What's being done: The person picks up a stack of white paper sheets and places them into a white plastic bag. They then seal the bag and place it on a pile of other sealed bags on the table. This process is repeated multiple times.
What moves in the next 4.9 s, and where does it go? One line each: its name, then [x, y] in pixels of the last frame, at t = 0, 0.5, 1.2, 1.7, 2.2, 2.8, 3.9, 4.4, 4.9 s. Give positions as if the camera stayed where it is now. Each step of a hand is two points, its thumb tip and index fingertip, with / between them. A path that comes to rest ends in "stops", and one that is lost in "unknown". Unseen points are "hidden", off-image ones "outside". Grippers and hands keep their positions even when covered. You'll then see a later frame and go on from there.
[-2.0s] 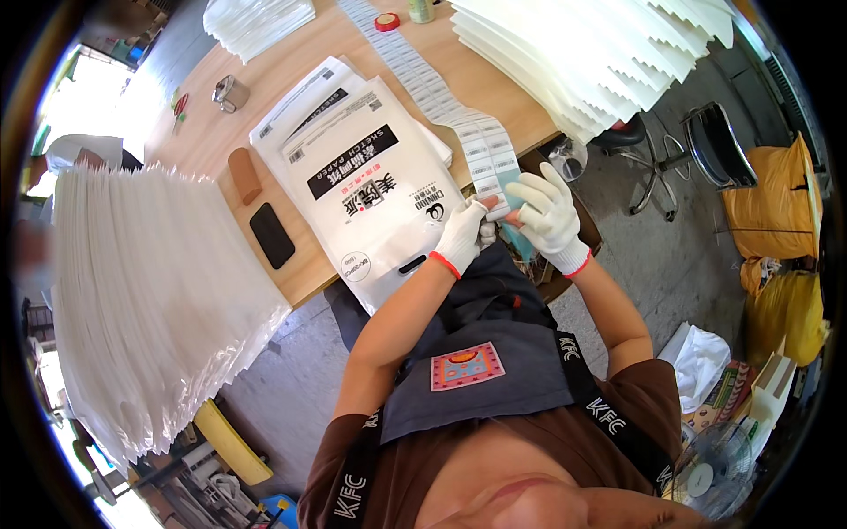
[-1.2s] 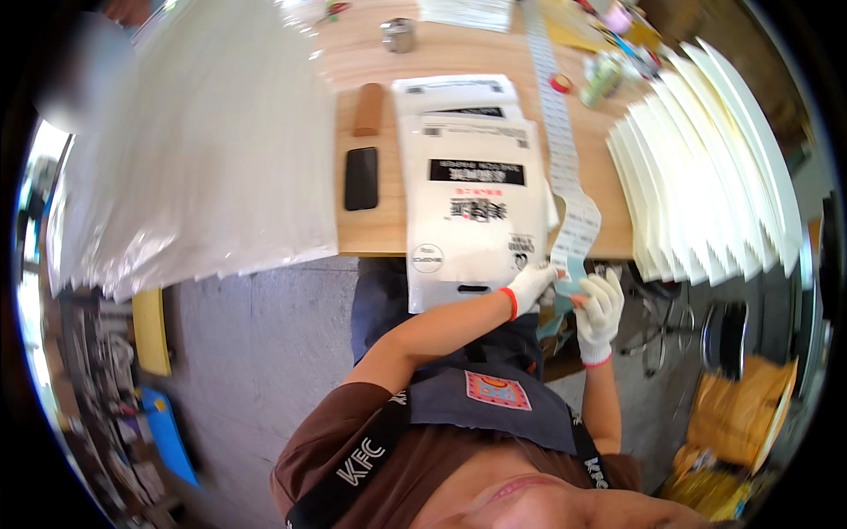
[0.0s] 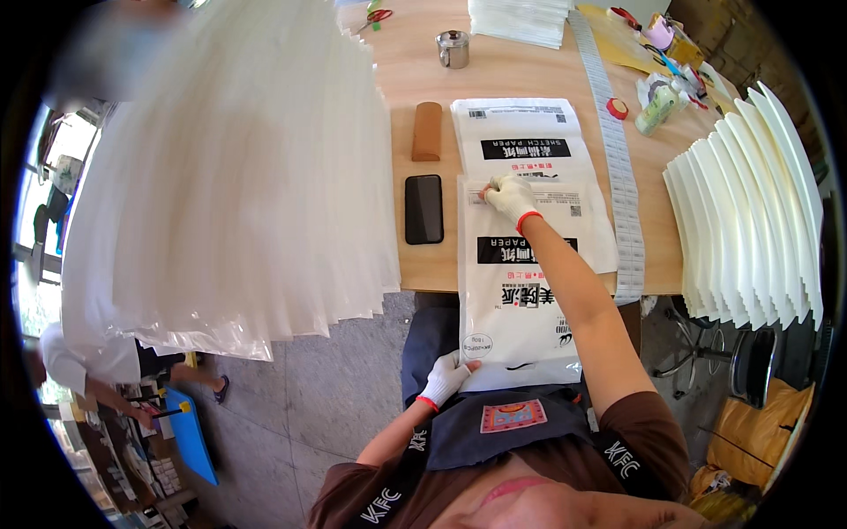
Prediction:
white printed plastic bag: [521, 283] [519, 280] [356, 21] [164, 94] [124, 112] stops
white printed plastic bag: [521, 145] [521, 145] [521, 145] [521, 145] [521, 145] [521, 145] [521, 145] [536, 190] [528, 187]
bundle of white paper sheets: hidden hidden hidden hidden hidden hidden [668, 258] [637, 309] [627, 293]
left hand: [477, 363]/[474, 358] [464, 354]/[462, 347] [104, 381]/[107, 357] [83, 272]/[82, 249] [407, 310]/[405, 302] [646, 299]/[651, 290] [614, 343]/[632, 291] [547, 254]/[544, 243] [541, 231]/[539, 227]
right hand: [484, 194]/[489, 196] [563, 263]/[567, 253] [566, 130]/[516, 110] [232, 2]/[265, 63] [793, 279]/[795, 279] [812, 266]/[818, 252] [628, 296]/[638, 271] [643, 312]/[638, 297] [625, 307]/[627, 283]

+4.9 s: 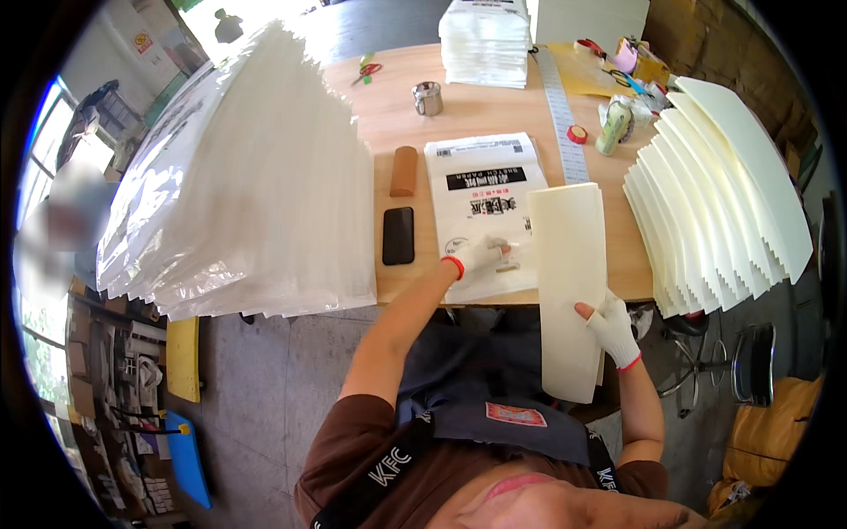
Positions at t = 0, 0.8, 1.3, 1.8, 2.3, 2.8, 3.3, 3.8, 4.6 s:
white printed plastic bag: [487, 212] [488, 208] [510, 219] [511, 223] [510, 249] [493, 286] [493, 305] [483, 275] [496, 273]
bundle of white paper sheets: [572, 288] [566, 301] [558, 299] [563, 324] [521, 268] [495, 298] [493, 305] hidden hidden
left hand: [502, 250]/[503, 248] [510, 187]/[517, 189] [499, 186]/[513, 185] [545, 306]/[559, 304] [539, 299]/[546, 296] [440, 369]/[438, 361] [433, 386]/[429, 387] [447, 348]/[465, 361] [426, 329]/[419, 340]
right hand: [577, 305]/[581, 285] [576, 323]/[583, 304] [561, 316]/[575, 299] [559, 281]/[550, 284] [509, 312]/[518, 294] [559, 355]/[565, 348] [545, 397]/[555, 399] [542, 323]/[534, 327] [544, 360]/[540, 357]

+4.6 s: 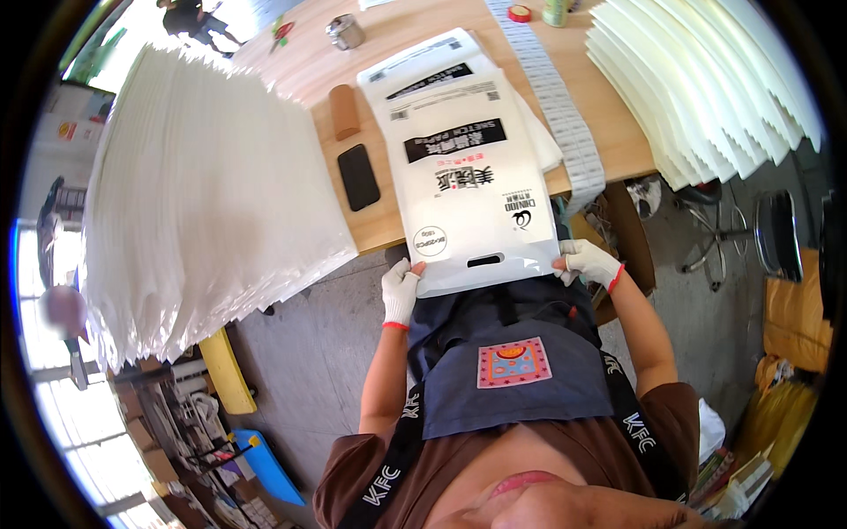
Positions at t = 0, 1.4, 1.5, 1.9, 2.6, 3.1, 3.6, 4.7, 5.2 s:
white printed plastic bag: [470, 183] [468, 184] [468, 184] [468, 184] [468, 184] [475, 200] [475, 213] [462, 202] [154, 120]
small white sticker: hidden [587, 234] [589, 231] [588, 229] [595, 231] [448, 179] [400, 157] hidden hidden
left hand: [419, 263]/[416, 276] [577, 226]/[577, 228] [578, 223]/[579, 225] [574, 221]/[580, 223] [508, 236]/[499, 219] [465, 290]/[464, 286] [469, 304]/[470, 306] [428, 264]/[431, 250] [98, 337]/[97, 317]
right hand: [554, 261]/[550, 258] [602, 241]/[613, 236] [601, 239]/[611, 233] [596, 241]/[602, 234] [596, 239]/[596, 230] [459, 169]/[453, 169] [403, 152]/[407, 153] [547, 252]/[547, 258] [376, 81]/[347, 77]

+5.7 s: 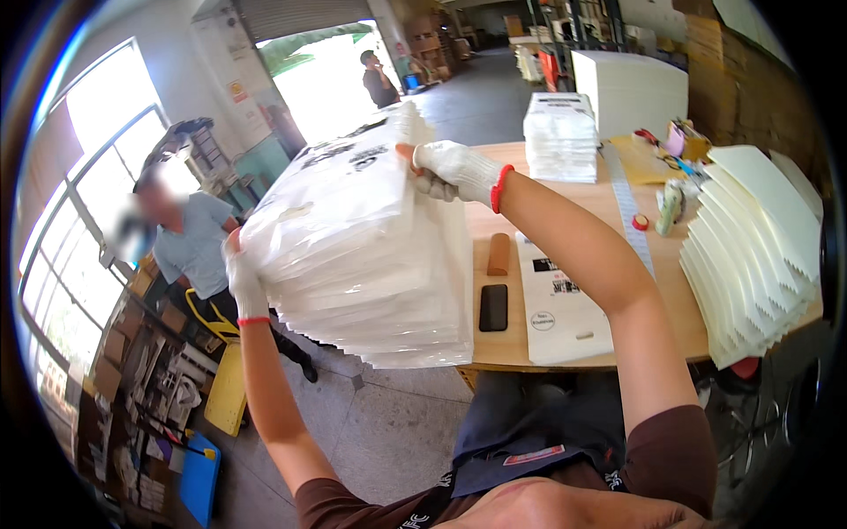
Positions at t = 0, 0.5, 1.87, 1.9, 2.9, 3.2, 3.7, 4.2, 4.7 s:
white printed plastic bag: [337, 185] [370, 152] [370, 152] [370, 152] hidden hidden hidden hidden hidden
white printed plastic bag: [562, 298] [562, 298] [562, 298] [562, 298] [573, 284] [588, 266] [615, 301] [562, 354] [567, 382]
bundle of white paper sheets: [774, 192] [774, 192] [661, 304] [656, 310] [614, 361] [621, 379] [610, 343] [555, 368] [562, 392]
left hand: [239, 244]/[241, 233] [454, 400]/[455, 396] [640, 306]/[642, 295] [639, 323]/[641, 307] [576, 282]/[579, 277] [608, 293]/[619, 283] [657, 368]/[667, 364] [568, 430]/[576, 418] [501, 465]/[496, 465]
right hand: [406, 150]/[418, 172] [726, 251]/[727, 244] [716, 331]/[716, 300] [700, 333]/[702, 307] [637, 375]/[641, 368] [636, 378]/[639, 377] [604, 354]/[604, 353] [623, 403]/[630, 391] [618, 470]/[627, 466]

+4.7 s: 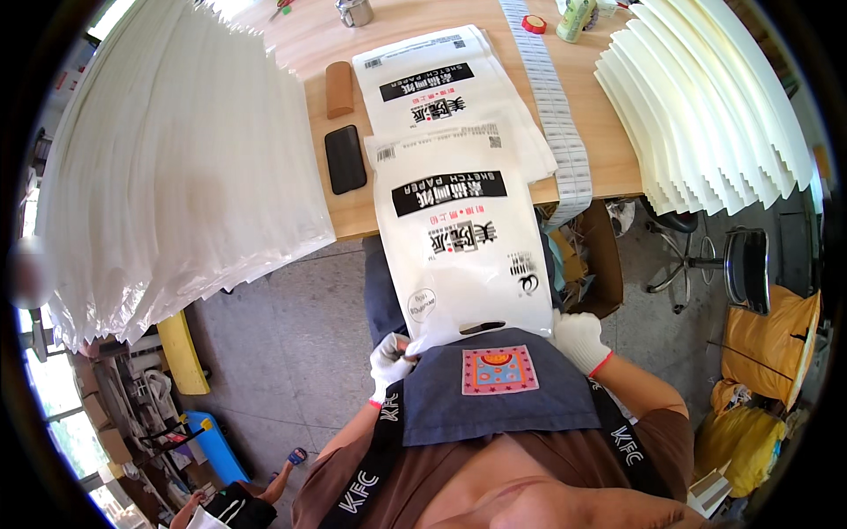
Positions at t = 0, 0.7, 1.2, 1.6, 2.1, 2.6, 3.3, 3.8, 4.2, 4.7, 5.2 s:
white printed plastic bag: [461, 238] [462, 202] [462, 202] [462, 202] [462, 202] [464, 206] [464, 206] [450, 197] [113, 120] [56, 206] hidden
long strip of labels: [551, 99] [551, 99] [551, 99] [582, 135] [537, 87] stops
small white sticker: hidden hidden hidden [568, 249] [541, 210] [404, 131] [406, 128] hidden hidden hidden hidden
left hand: [416, 349]/[410, 351] [419, 306]/[411, 310] [535, 243]/[530, 235] [555, 242]/[558, 242] [443, 265]/[425, 248] [440, 296]/[437, 294] [438, 296]/[436, 293] [426, 245]/[417, 225] [48, 337]/[48, 318] [74, 296]/[69, 284] [360, 264]/[363, 256]
right hand: [551, 330]/[560, 325] [575, 257]/[568, 265] [578, 244]/[573, 222] [584, 261]/[592, 251] [550, 209]/[547, 210] [412, 130]/[415, 131] [423, 117]/[427, 109] [509, 251]/[493, 250] [358, 64]/[358, 86] [101, 67]/[129, 86] [713, 126]/[718, 123]

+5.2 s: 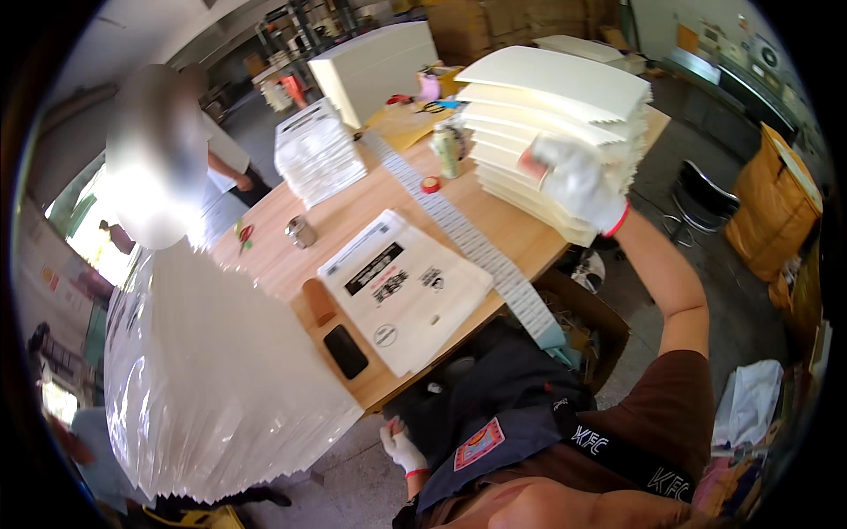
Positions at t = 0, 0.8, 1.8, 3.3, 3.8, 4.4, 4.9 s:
white printed plastic bag: [400, 291] [400, 291] [400, 291] [428, 303] [425, 345] [460, 364] [440, 337]
bundle of white paper sheets: [556, 77] [566, 77] [491, 254] [447, 314] [427, 347] [461, 364] hidden
left hand: [392, 426]/[392, 420] [538, 152]/[567, 164] [516, 333]/[497, 299] [484, 308]/[489, 301] [479, 410]/[476, 391] [475, 468]/[473, 470] [445, 434]/[442, 435]
right hand: [529, 171]/[532, 165] [618, 118]/[619, 108] [505, 295]/[506, 286] [460, 338]/[457, 323] [522, 340]/[524, 331] [578, 395]/[583, 390] [552, 332]/[555, 331]

